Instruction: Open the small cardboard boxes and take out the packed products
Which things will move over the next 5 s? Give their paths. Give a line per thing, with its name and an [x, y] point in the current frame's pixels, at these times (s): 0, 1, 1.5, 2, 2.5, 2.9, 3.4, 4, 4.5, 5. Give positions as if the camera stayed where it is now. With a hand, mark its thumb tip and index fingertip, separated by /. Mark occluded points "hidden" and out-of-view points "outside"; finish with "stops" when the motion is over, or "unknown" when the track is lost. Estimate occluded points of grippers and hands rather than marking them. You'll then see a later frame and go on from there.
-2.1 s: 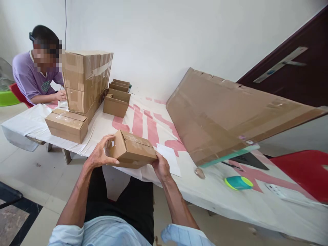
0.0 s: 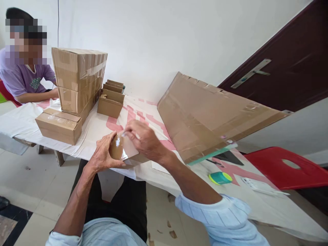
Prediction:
small cardboard box: [128, 150] [116, 145] [115, 144] [114, 145] [116, 145] [117, 145] [129, 146] [128, 148] [119, 150] [120, 150]
small white sticker: [120, 135] [160, 141] [157, 141] [156, 142] [156, 143] [157, 142] hidden hidden hidden hidden
left hand: [125, 165]/[120, 132] [104, 153]/[98, 131] [103, 154]/[98, 132] [101, 153]/[98, 133] [104, 153]/[99, 133] [105, 155]/[100, 136] [118, 159]/[114, 135] [121, 162]/[118, 141] [106, 158]/[101, 139] [106, 152]/[103, 141]
right hand: [127, 131]/[125, 136] [163, 145]/[159, 145] [160, 142]/[157, 143] [159, 143]/[157, 142] [159, 143]/[158, 144] [164, 141]/[159, 141] [147, 129]/[142, 129] [129, 132]/[125, 136] [141, 145]/[139, 143] [142, 147]/[139, 148]

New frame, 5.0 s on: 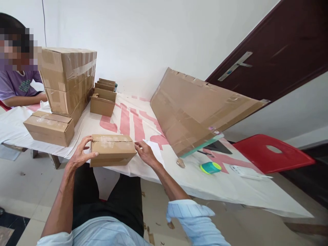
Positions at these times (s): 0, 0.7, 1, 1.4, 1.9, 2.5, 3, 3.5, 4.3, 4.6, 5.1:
green utility knife: hidden [138, 132] [122, 136] [114, 136] [109, 136] [141, 132] [137, 148] hidden hidden hidden hidden
left hand: [97, 153]/[95, 141] [99, 152]/[97, 142] [100, 153]/[98, 142] [100, 154]/[98, 142] [100, 154]/[97, 142] [99, 150]/[96, 140] [99, 151]/[96, 129] [100, 149]/[95, 130] [102, 156]/[95, 130] [102, 155]/[95, 131] [101, 161]/[95, 132]
right hand: [135, 145]/[132, 146] [142, 137]/[140, 141] [126, 135]/[126, 138] [116, 135]/[117, 138] [111, 134]/[115, 138] [143, 131]/[148, 134] [139, 152]/[136, 149] [124, 144]/[122, 140] [121, 151]/[118, 151] [130, 144]/[131, 145] [124, 151]/[123, 147]

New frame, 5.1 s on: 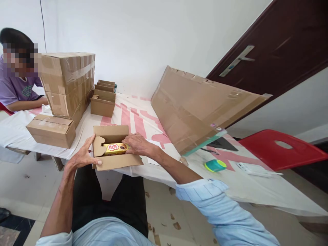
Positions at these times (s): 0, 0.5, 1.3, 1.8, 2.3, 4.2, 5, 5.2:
small cardboard box: [114, 147] [109, 134] [115, 133] [100, 120] [103, 118] stops
yellow snack box: [115, 148] [110, 131] [133, 115] [138, 123] [133, 135] [132, 129] [103, 140] [96, 136]
left hand: [102, 161]/[96, 133] [98, 141]/[92, 121] [108, 146]/[106, 135] [99, 130]/[95, 124] [115, 141]/[112, 130] unknown
right hand: [125, 151]/[124, 147] [116, 134]/[112, 129] [137, 116]/[136, 110] [142, 127]/[138, 125] [133, 144]/[131, 141] [137, 137]/[131, 126] [119, 120]/[119, 109] [117, 121]/[114, 116]

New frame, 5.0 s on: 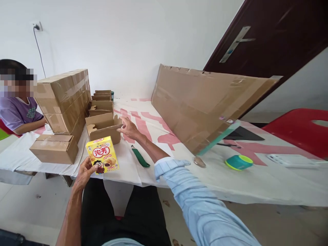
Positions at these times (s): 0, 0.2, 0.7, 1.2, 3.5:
small cardboard box: [104, 130] [103, 129] [111, 143] [120, 152] [103, 113]
yellow snack box: [102, 156] [94, 153] [68, 127] [101, 120] hidden
left hand: [100, 165]/[98, 156] [91, 162]/[90, 153] [73, 139]/[67, 134] [101, 127]/[95, 123] unknown
right hand: [119, 130]/[117, 118] [118, 130]/[114, 125] [124, 141]/[122, 145] [137, 155]/[131, 155] [163, 162]/[162, 157]

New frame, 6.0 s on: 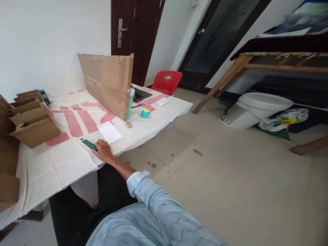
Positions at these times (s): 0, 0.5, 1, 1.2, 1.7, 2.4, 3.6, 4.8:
small cardboard box: [8, 191] [8, 191] [36, 181] [50, 177] [49, 176] [62, 172] [75, 164] [79, 166]
right hand: [92, 150]/[95, 147] [92, 149]/[95, 146] [94, 151]/[95, 149] [95, 151]/[96, 149] [70, 162]/[70, 153] [79, 157]/[75, 151] [90, 150]/[89, 151] [56, 165]/[63, 167]

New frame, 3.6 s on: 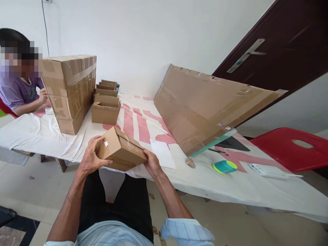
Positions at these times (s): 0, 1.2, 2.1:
small cardboard box: [121, 149] [128, 154] [127, 151]
small white sticker: [106, 143] hidden [116, 131]
left hand: [111, 161]/[105, 139] [120, 162]/[117, 136] [120, 162]/[116, 136]
right hand: [143, 148]/[139, 148] [117, 140]/[121, 146] [119, 130]/[121, 134]

